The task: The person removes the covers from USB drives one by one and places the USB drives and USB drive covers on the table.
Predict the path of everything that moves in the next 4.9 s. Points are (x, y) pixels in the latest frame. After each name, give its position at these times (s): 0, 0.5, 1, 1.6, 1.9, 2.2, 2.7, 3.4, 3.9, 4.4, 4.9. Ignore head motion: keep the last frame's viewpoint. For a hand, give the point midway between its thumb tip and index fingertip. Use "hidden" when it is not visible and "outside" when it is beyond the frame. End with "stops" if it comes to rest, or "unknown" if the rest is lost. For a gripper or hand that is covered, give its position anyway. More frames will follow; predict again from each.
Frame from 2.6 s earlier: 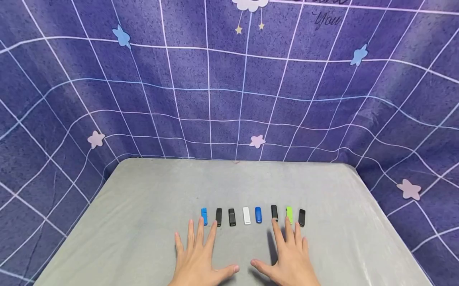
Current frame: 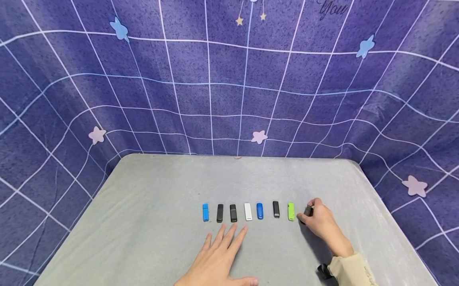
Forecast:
black USB drive: (308, 213) (309, 219) (311, 220) (308, 221) (299, 221) (289, 217) (274, 222) (262, 232) (255, 235) (250, 237) (248, 239)
black USB drive cover: (309, 207) (309, 208) (312, 209) (307, 210) (297, 210) (285, 210) (268, 216) (254, 228) (247, 232) (242, 236) (239, 238)
left hand: (247, 248) (244, 248) (237, 248) (221, 240) (221, 233) (226, 231) (233, 232) (238, 235) (241, 234) (238, 235) (241, 244)
right hand: (299, 211) (302, 209) (306, 210) (301, 211) (292, 211) (282, 211) (267, 221) (255, 233) (249, 236) (242, 238) (241, 240)

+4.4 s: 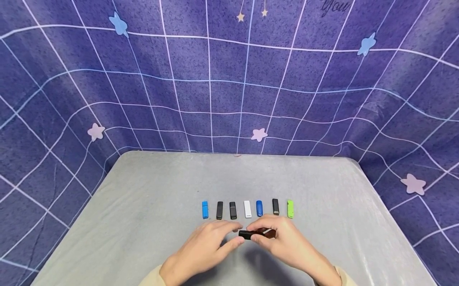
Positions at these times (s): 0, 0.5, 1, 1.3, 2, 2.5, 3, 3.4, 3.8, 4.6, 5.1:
black USB drive: (250, 234) (248, 237) (251, 236) (250, 232) (253, 243) (252, 240) (253, 239) (253, 240) (252, 241) stops
black USB drive cover: (242, 234) (239, 236) (241, 237) (240, 233) (245, 243) (245, 240) (245, 238) (244, 240) (244, 240) (243, 245) (241, 243)
left hand: (238, 232) (241, 241) (238, 244) (237, 242) (239, 252) (238, 250) (238, 247) (236, 248) (236, 249) (233, 253) (233, 252)
right hand: (242, 236) (241, 237) (242, 234) (238, 234) (246, 251) (241, 249) (247, 248) (246, 249) (246, 251) (247, 256) (242, 252)

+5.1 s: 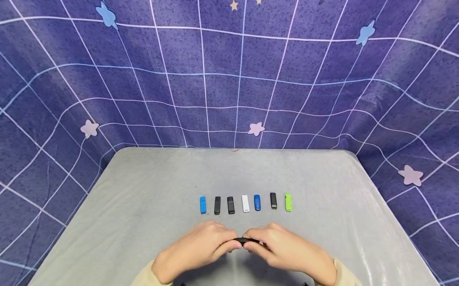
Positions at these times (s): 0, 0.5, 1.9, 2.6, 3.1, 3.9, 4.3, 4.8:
black USB drive: (247, 240) (246, 236) (245, 232) (246, 233) (263, 219) (286, 200) (291, 195) (295, 190)
black USB drive cover: (238, 239) (235, 236) (238, 232) (238, 234) (222, 225) (199, 213) (215, 205) (231, 198)

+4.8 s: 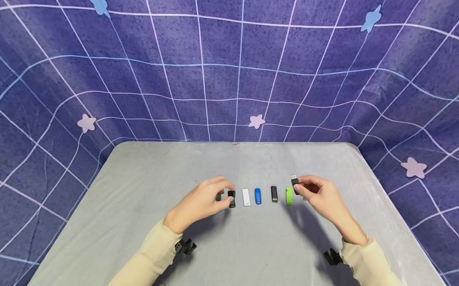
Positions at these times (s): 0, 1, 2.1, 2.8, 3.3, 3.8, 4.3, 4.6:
black USB drive: (296, 184) (309, 171) (303, 177) stops
black USB drive cover: (231, 193) (277, 170) (289, 176) (294, 173) stops
left hand: (229, 194) (274, 172) (283, 177) (288, 173) (291, 173) (291, 173) (283, 173) (274, 172)
right hand: (290, 185) (304, 168) (300, 176) (300, 178) (300, 177) (301, 177) (307, 179) (305, 182)

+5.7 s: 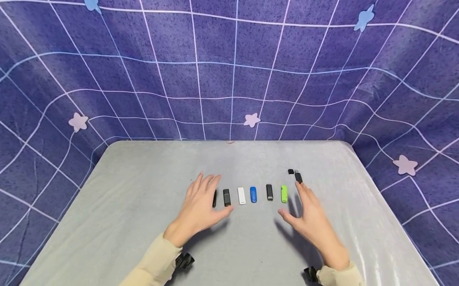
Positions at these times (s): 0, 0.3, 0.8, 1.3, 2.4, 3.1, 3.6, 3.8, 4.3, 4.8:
green USB drive: (284, 196) (284, 196) (284, 196) (284, 193) (288, 193) (264, 206) (253, 218) (249, 222) (247, 226) (246, 227)
green USB drive cover: (284, 188) (284, 188) (284, 188) (283, 188) (282, 189) (253, 207) (243, 220) (239, 223) (236, 227) (236, 229)
left hand: (222, 190) (214, 198) (204, 207) (204, 211) (222, 207) (230, 204) (239, 220) (239, 227) (231, 236) (232, 239)
right hand: (284, 196) (281, 197) (281, 192) (278, 188) (277, 192) (252, 210) (242, 222) (239, 227) (235, 231) (234, 233)

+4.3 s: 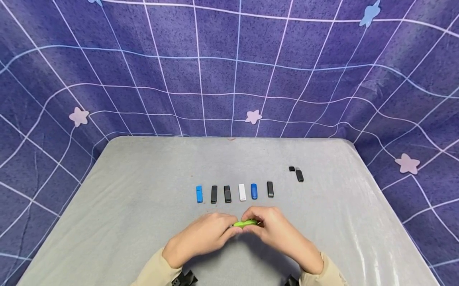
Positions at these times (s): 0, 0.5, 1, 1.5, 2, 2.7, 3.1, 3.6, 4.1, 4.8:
green USB drive: (248, 222) (247, 224) (243, 228) (246, 228) (246, 229) (238, 231) (245, 235) (244, 235) (262, 215) (269, 213)
green USB drive cover: (237, 224) (237, 226) (236, 227) (238, 228) (239, 228) (234, 230) (238, 235) (235, 235) (212, 222) (222, 214)
left hand: (232, 233) (233, 235) (230, 238) (231, 236) (232, 239) (229, 240) (231, 245) (225, 244) (214, 224) (221, 214)
right hand: (236, 227) (235, 230) (233, 233) (236, 235) (237, 236) (237, 237) (237, 244) (235, 243) (250, 219) (259, 216)

